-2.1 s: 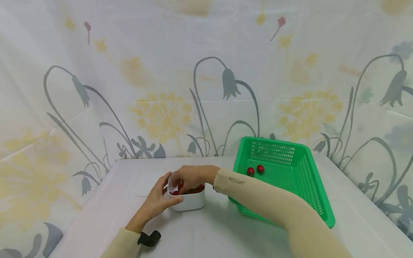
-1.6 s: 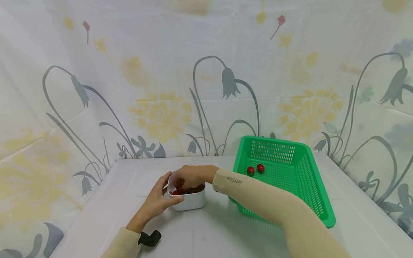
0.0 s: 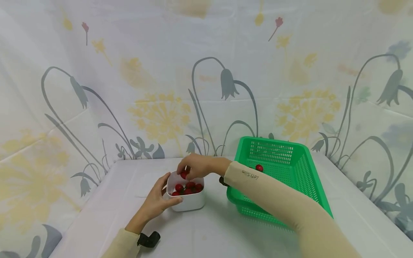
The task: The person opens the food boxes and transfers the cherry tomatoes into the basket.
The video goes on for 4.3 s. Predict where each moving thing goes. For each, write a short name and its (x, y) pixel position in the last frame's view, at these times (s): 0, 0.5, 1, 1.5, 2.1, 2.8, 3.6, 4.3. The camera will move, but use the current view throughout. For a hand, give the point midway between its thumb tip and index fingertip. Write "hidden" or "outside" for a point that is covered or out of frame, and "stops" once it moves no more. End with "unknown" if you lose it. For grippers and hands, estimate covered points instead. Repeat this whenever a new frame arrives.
red cherry tomato: (184, 174) (212, 155) (242, 155) (253, 170) (257, 174) (259, 177) stops
right hand: (185, 176) (211, 158) (241, 158) (253, 169) (256, 175) (257, 173) (236, 153) (199, 168)

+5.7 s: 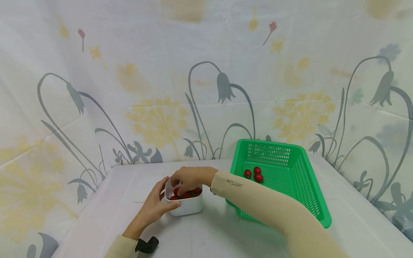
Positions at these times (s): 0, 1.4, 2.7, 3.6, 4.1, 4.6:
red cherry tomato: hidden hidden (171, 196) (172, 193) (174, 192) (181, 179)
right hand: (178, 191) (181, 196) (174, 200) (175, 195) (176, 194) (184, 181)

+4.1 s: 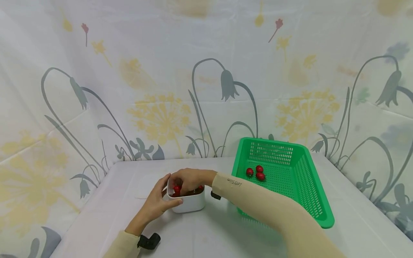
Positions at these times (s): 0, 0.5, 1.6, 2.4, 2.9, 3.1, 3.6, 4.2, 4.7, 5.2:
red cherry tomato: (177, 189) (184, 177) (251, 156) (252, 173) (254, 179) stops
right hand: (178, 191) (186, 179) (249, 157) (254, 174) (253, 175) (253, 173) (243, 158) (207, 162) (190, 178) (187, 186)

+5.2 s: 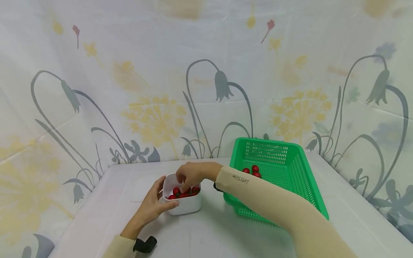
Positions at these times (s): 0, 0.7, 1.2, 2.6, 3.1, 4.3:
red cherry tomato: hidden hidden hidden (178, 186) (180, 174) (256, 165)
right hand: (183, 187) (183, 194) (183, 196) (178, 189) (180, 178) (255, 166)

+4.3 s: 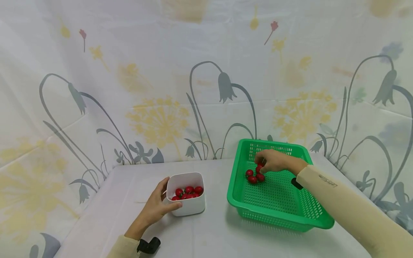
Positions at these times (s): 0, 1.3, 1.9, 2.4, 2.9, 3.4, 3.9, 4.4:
red cherry tomato: (259, 167) (271, 176) stops
right hand: (259, 168) (236, 159) (198, 171) (186, 185) (187, 195) (188, 194) (190, 195) (188, 192)

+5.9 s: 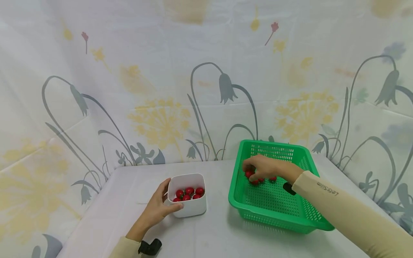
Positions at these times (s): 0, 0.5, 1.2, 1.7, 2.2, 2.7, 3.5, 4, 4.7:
red cherry tomato: (248, 174) (254, 183) (251, 202) (251, 202) (251, 202) (251, 202) hidden hidden hidden
right hand: (249, 176) (253, 185) (251, 180) (238, 164) (210, 167) (196, 175) (185, 190) (187, 196) (189, 198)

